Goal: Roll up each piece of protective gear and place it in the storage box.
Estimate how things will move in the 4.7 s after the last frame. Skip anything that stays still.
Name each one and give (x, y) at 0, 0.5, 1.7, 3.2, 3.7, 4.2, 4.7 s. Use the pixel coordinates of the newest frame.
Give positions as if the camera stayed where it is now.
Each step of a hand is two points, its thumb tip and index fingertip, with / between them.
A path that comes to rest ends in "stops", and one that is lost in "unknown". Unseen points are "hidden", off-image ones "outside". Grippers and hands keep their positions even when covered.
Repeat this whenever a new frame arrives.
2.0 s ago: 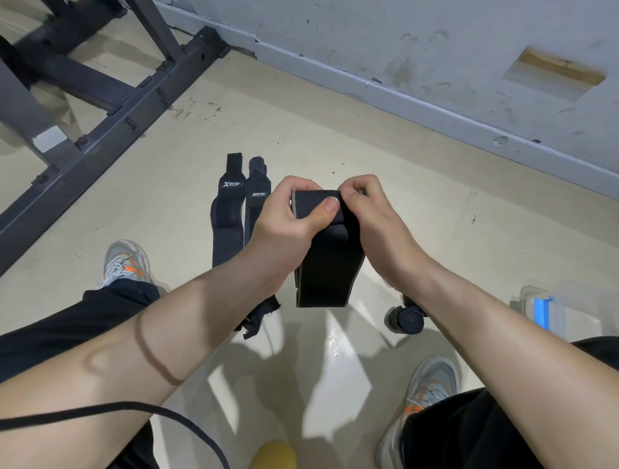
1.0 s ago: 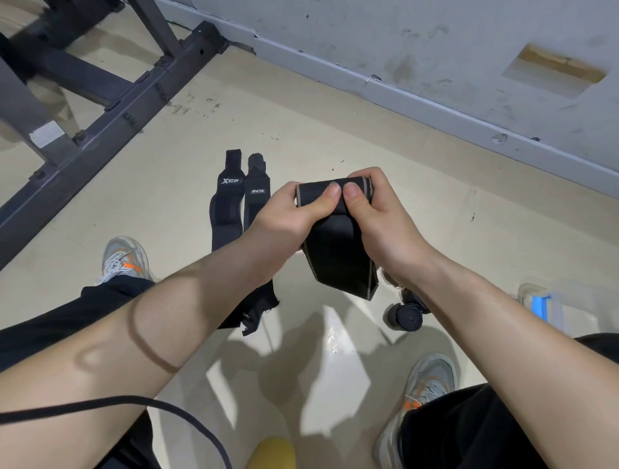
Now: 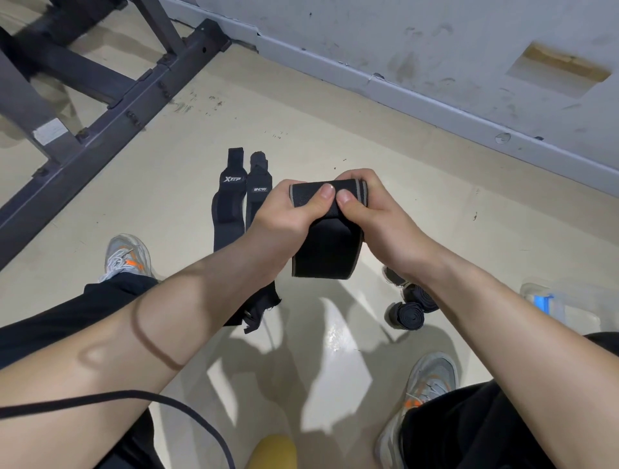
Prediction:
black wrap with gray edging: (328, 220) (331, 222) (269, 180) (341, 233) (345, 215) (345, 218) (342, 219)
left hand: (334, 189)/(329, 195) (338, 179)/(341, 195) (219, 122)/(220, 146) (352, 211)/(341, 191) (348, 193)/(352, 209) (345, 206)/(332, 185) (342, 200)/(334, 190)
right hand: (337, 191)/(333, 186) (342, 185)/(337, 182) (322, 239)/(321, 238) (354, 178)/(352, 212) (352, 190)/(356, 200) (355, 178)/(351, 193) (356, 177)/(348, 184)

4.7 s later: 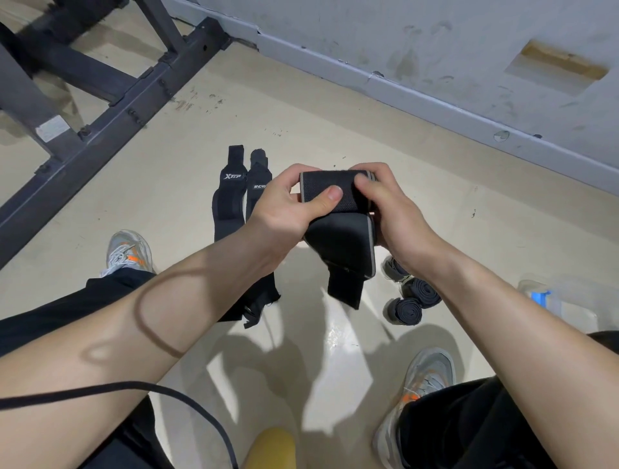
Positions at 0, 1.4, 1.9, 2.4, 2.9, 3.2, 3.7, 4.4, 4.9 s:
black wrap with gray edging: (339, 213) (328, 200) (340, 203) (334, 205) (301, 180) (303, 174) (311, 173) (341, 206) (354, 211)
left hand: (339, 193)/(332, 185) (332, 172)/(313, 156) (339, 202)/(330, 176) (330, 181)/(334, 188) (291, 161)/(291, 171) (301, 159)/(283, 156) (313, 170)/(298, 154) (324, 190)/(343, 188) (354, 217)/(353, 208)
right hand: (353, 171)/(345, 178) (334, 221)/(331, 205) (357, 167)/(326, 197) (348, 180)/(334, 200) (337, 193)/(345, 199) (341, 199)/(357, 217) (343, 200)/(360, 217) (363, 173)/(358, 190) (359, 188)/(365, 167)

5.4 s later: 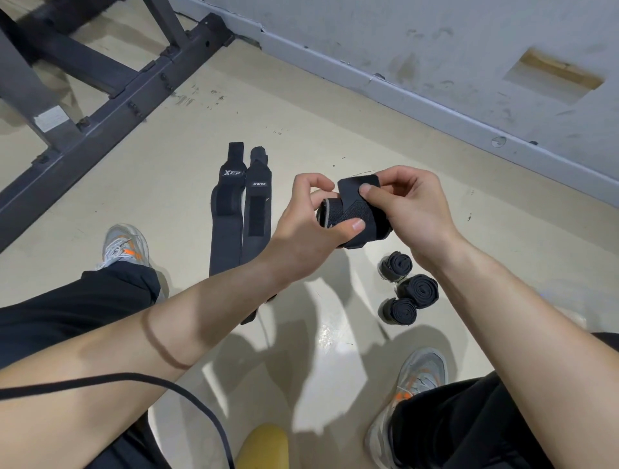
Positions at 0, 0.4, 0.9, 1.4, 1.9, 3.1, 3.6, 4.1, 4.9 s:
black wrap with gray edging: (354, 213) (354, 222) (352, 209) (333, 204) (319, 204) (340, 220) (355, 234) (385, 269) (382, 286)
left hand: (360, 221)/(334, 191) (364, 232)/(360, 198) (359, 229)/(351, 188) (318, 180)/(325, 186) (315, 186)/(322, 195) (327, 191)/(332, 208) (344, 207)/(341, 217) (369, 264)/(356, 261) (371, 301)/(375, 291)
right hand: (362, 189)/(365, 189) (359, 202)/(367, 198) (372, 189)/(357, 188) (343, 204)/(337, 181) (343, 209)/(344, 208) (353, 199)/(354, 201) (359, 208)/(353, 235) (380, 272)/(397, 268) (379, 283)/(397, 290)

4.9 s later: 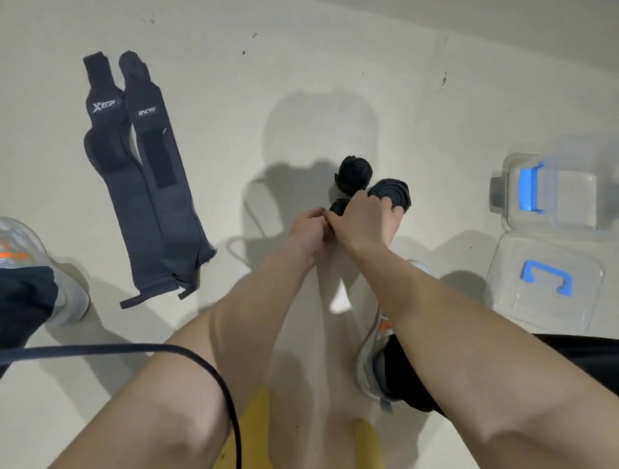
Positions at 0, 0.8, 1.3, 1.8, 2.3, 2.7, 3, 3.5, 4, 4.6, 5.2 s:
black wrist wrap with frayed end: (164, 174) (164, 174) (166, 193) (126, 162) (176, 192) (211, 141) (181, 118) (190, 169) (161, 154) (199, 156) (178, 136)
left hand: (326, 232)/(331, 217) (165, 259)/(153, 247) (175, 250)/(174, 258) (57, 169)/(49, 175) outside (29, 42)/(41, 5) (12, 21)/outside outside (42, 102)/(1, 59) (74, 92)/(107, 80) (39, 81)/(16, 27)
right hand: (330, 208)/(356, 209) (198, 241)/(209, 224) (181, 244)/(193, 245) (146, 133)/(130, 144) outside (87, 9)/(48, 2) (42, 10)/outside (10, 5)/outside (20, 76)/outside (82, 78)/(44, 9) (35, 34)/outside

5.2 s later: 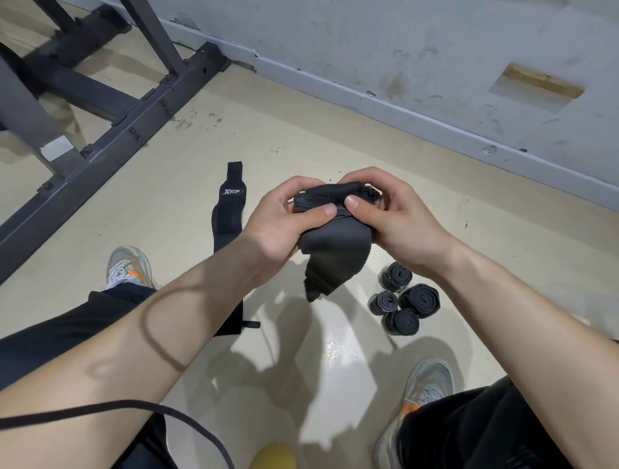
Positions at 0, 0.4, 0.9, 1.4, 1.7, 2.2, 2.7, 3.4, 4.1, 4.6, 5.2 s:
black wrist wrap with frayed end: (336, 232) (338, 244) (327, 234) (332, 231) (331, 243) (327, 232) (339, 239) (330, 244) (322, 239) (335, 235) (337, 242)
left hand: (334, 212)/(331, 194) (326, 217)/(340, 193) (322, 214)/(325, 197) (328, 205)/(326, 197) (330, 212)/(325, 197) (326, 208)/(320, 200) (334, 198)/(335, 201) (323, 191)/(320, 201) (319, 202)/(326, 205) (336, 209)/(343, 212) (332, 214)/(324, 198)
right hand: (345, 201)/(338, 189) (350, 216)/(346, 193) (350, 213)/(339, 205) (343, 202)/(345, 188) (346, 205)/(340, 188) (343, 216)/(333, 194) (341, 201)/(337, 195) (338, 192)/(332, 209) (331, 209)/(328, 196) (338, 200)/(336, 202) (337, 194)/(335, 206)

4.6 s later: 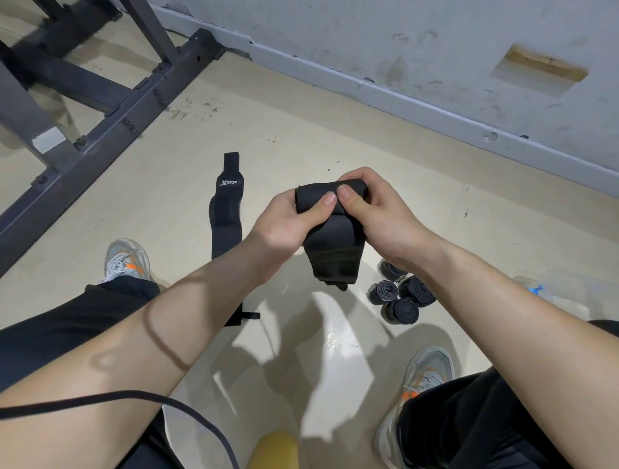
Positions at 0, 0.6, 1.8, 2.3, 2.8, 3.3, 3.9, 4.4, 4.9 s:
black wrist wrap with frayed end: (333, 222) (335, 229) (334, 227) (334, 234) (323, 233) (334, 224) (334, 224) (328, 222) (324, 223)
left hand: (333, 196)/(341, 199) (330, 201)/(321, 185) (323, 193)/(332, 204) (330, 214)/(322, 197) (329, 198)/(323, 196) (333, 185)/(328, 200) (328, 210)/(320, 185) (314, 187)/(328, 195) (321, 188)/(320, 194)
right hand: (336, 187)/(334, 188) (334, 180)/(333, 193) (337, 194)/(336, 189) (335, 190)/(336, 198) (330, 199)/(331, 193) (335, 186)/(336, 190) (335, 187)/(331, 194) (328, 194)/(330, 183) (340, 179)/(311, 198)

